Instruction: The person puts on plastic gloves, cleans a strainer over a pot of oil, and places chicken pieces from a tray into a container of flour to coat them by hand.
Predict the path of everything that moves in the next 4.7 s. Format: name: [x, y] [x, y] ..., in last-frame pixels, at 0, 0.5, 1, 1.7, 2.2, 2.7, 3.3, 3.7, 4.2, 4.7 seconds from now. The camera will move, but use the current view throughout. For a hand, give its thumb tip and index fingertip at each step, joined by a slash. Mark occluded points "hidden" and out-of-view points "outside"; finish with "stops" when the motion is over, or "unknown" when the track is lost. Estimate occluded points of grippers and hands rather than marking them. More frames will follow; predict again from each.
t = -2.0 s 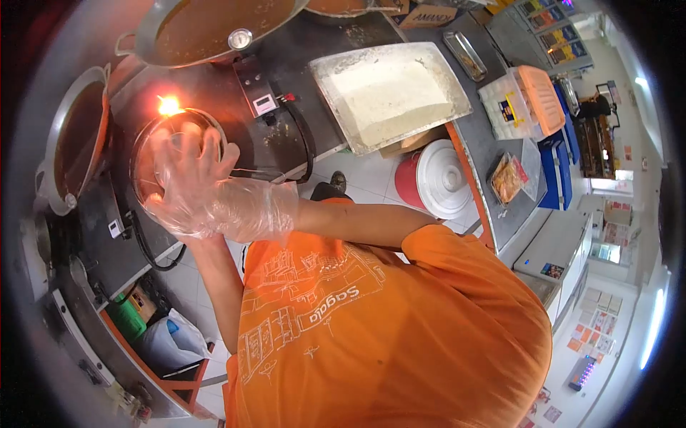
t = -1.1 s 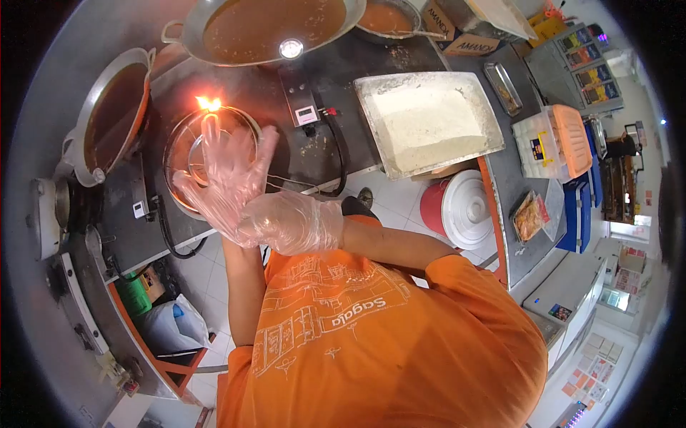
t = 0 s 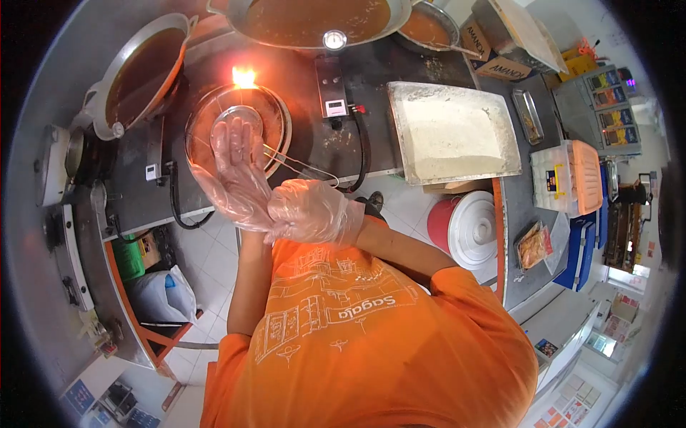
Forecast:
large long-handled mesh strainer: [236, 135] [236, 135] [217, 140] [193, 149] [170, 160] [165, 158] [165, 155] stops
small wire-handled skimmer: [240, 126] [240, 126] [181, 95] [223, 83] [215, 103] [219, 102] [242, 86] [208, 139] [233, 126] [195, 166]
left hand: [190, 173]/[218, 127] [234, 212]/[221, 207] [243, 240]/[251, 242] [234, 257]/[237, 264] [204, 280]/[203, 278] [199, 282]/[194, 279] stops
right hand: [273, 235]/[281, 215] [308, 175]/[296, 156] [300, 154]/[276, 132] [301, 148]/[288, 127] [296, 144]/[286, 128] [297, 148]/[285, 133] [310, 141]/[301, 125] [298, 168]/[287, 150] [302, 166]/[290, 149] [309, 174]/[295, 161]

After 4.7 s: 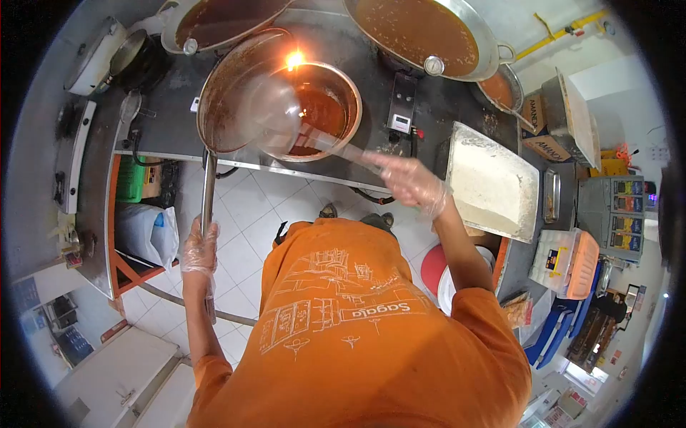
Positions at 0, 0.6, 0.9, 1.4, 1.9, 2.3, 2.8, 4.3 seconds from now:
large long-handled mesh strainer: [245, 92] [244, 92] [243, 93] [238, 91] [242, 87] [246, 85] [246, 90] [300, 107]
small wire-handled skimmer: [268, 114] [294, 101] [319, 85] [253, 139] [302, 99] [285, 105] [268, 137] [300, 106]
left hand: [215, 225]/[210, 220] [214, 224]/[210, 219] [214, 223]/[210, 218] [213, 220]/[209, 215] [215, 219]/[211, 215] [221, 226]/[216, 220] [223, 232]/[218, 226] [282, 282]/[290, 282]
right hand: [383, 171]/[370, 154] [388, 158]/[379, 140] [392, 151]/[382, 134] [387, 164]/[371, 150] [392, 154]/[381, 135] [404, 166]/[388, 148] [403, 178]/[388, 162] [415, 252]/[413, 238]

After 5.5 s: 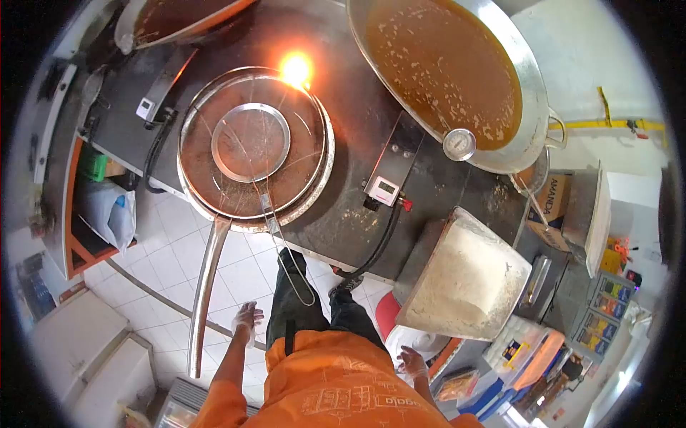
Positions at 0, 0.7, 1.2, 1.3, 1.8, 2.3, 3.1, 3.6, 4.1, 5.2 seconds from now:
red-topped plastic food bag: [459, 385] [459, 385] [459, 385] [459, 385] [459, 385] [459, 385] [468, 411] [455, 418] [465, 398] [465, 398]
small steel tray of chicken: hidden hidden hidden hidden hidden [453, 386] [453, 386] [453, 386] [459, 384] [471, 384]
left hand: [252, 304]/[256, 304] [234, 324]/[240, 327] [241, 297]/[242, 295] [264, 301]/[263, 298] [486, 366]/[494, 359] [477, 374]/[478, 372] [504, 379]/[504, 375] [504, 386]/[504, 380] [507, 372]/[502, 365] [476, 337]/[476, 327]
right hand: [400, 354]/[400, 347] [388, 377]/[388, 377] [383, 371]/[383, 368] [394, 365]/[393, 363] [523, 333]/[515, 309] [504, 379]/[504, 373] [470, 424]/[469, 420] [465, 424]/[461, 421] [451, 390]/[466, 385] [489, 328]/[496, 318]

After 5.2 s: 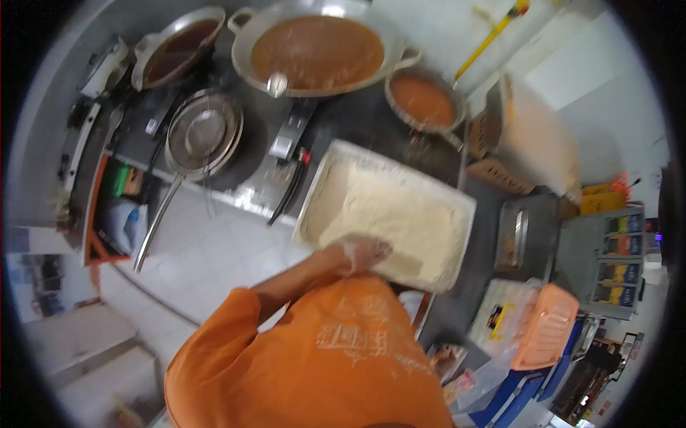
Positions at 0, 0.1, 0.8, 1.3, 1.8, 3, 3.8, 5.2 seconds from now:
small steel tray of chicken: [446, 362] [447, 365] [443, 330] [456, 318] stops
small clump of raw chicken: hidden hidden hidden hidden hidden hidden [433, 307] [370, 211]
few raw chicken strips: hidden hidden hidden hidden hidden [449, 305] [462, 326] [412, 224]
left hand: [385, 259]/[390, 253] [389, 256]/[390, 251] [373, 238]/[370, 236] [462, 314]/[458, 311] [437, 298]/[453, 289] [433, 302]/[441, 289] [441, 309]/[439, 296] [379, 211]/[383, 200]
right hand: [453, 288]/[460, 276] [468, 251]/[475, 238] [436, 321]/[436, 313] [444, 318]/[445, 317] [445, 313]/[450, 312] [456, 319]/[463, 313] [467, 329]/[473, 323] [416, 221]/[417, 208]

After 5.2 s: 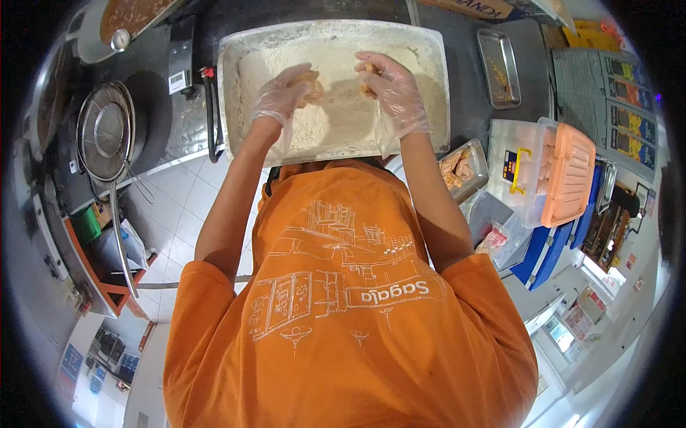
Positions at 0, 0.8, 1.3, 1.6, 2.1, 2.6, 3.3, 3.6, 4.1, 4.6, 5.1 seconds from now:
few raw chicken strips: [369, 80] [314, 73] [314, 73] [314, 73] [314, 73] [314, 73] hidden hidden hidden hidden hidden
handful of raw chicken pieces: hidden hidden [449, 173] [453, 172] [468, 172] [413, 106] [326, 80] [326, 80] [326, 80] hidden hidden
raw chicken pieces: hidden hidden hidden hidden hidden hidden hidden [462, 173] [430, 150] [336, 84] [336, 84]
left hand: [308, 84]/[310, 68] [296, 113]/[295, 101] [303, 113]/[297, 103] [310, 115]/[304, 106] [295, 109]/[291, 101] [270, 114]/[268, 103] [282, 106]/[279, 99] [317, 98]/[313, 88] [315, 107]/[310, 96] [309, 108]/[305, 98] [314, 113]/[308, 103]
right hand: [363, 76]/[357, 59] [468, 183]/[474, 173] [468, 176]/[475, 170] [471, 177]/[475, 173] [491, 179]/[488, 168] [457, 112]/[433, 93] [456, 171]/[463, 172] [460, 169]/[465, 171] [459, 161]/[458, 158] [443, 177]/[452, 176] [465, 156]/[471, 155]

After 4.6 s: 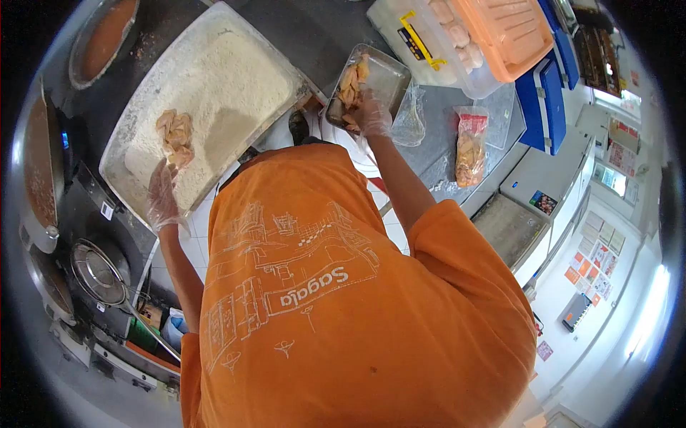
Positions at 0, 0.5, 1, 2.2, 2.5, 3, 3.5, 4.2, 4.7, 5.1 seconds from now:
handful of yellowish chicken pieces: hidden [366, 64] [387, 92] [210, 127] [193, 139] [211, 138] [387, 90] [383, 86] stops
left hand: [165, 170]/[164, 160] [170, 171]/[168, 163] [172, 175]/[170, 166] [175, 163]/[183, 142] [180, 136]/[189, 114] [215, 131]/[211, 111] [186, 136]/[184, 117] [191, 150]/[186, 136] [185, 153]/[183, 140] [178, 155]/[177, 140]
right hand: [354, 106]/[365, 97] [364, 69]/[372, 62] [392, 88]/[383, 82] [227, 108]/[216, 94] [199, 120]/[200, 113] [214, 154]/[205, 121] [382, 87]/[385, 78] [356, 80]/[361, 69] [371, 93]/[371, 83] [348, 80]/[357, 64]

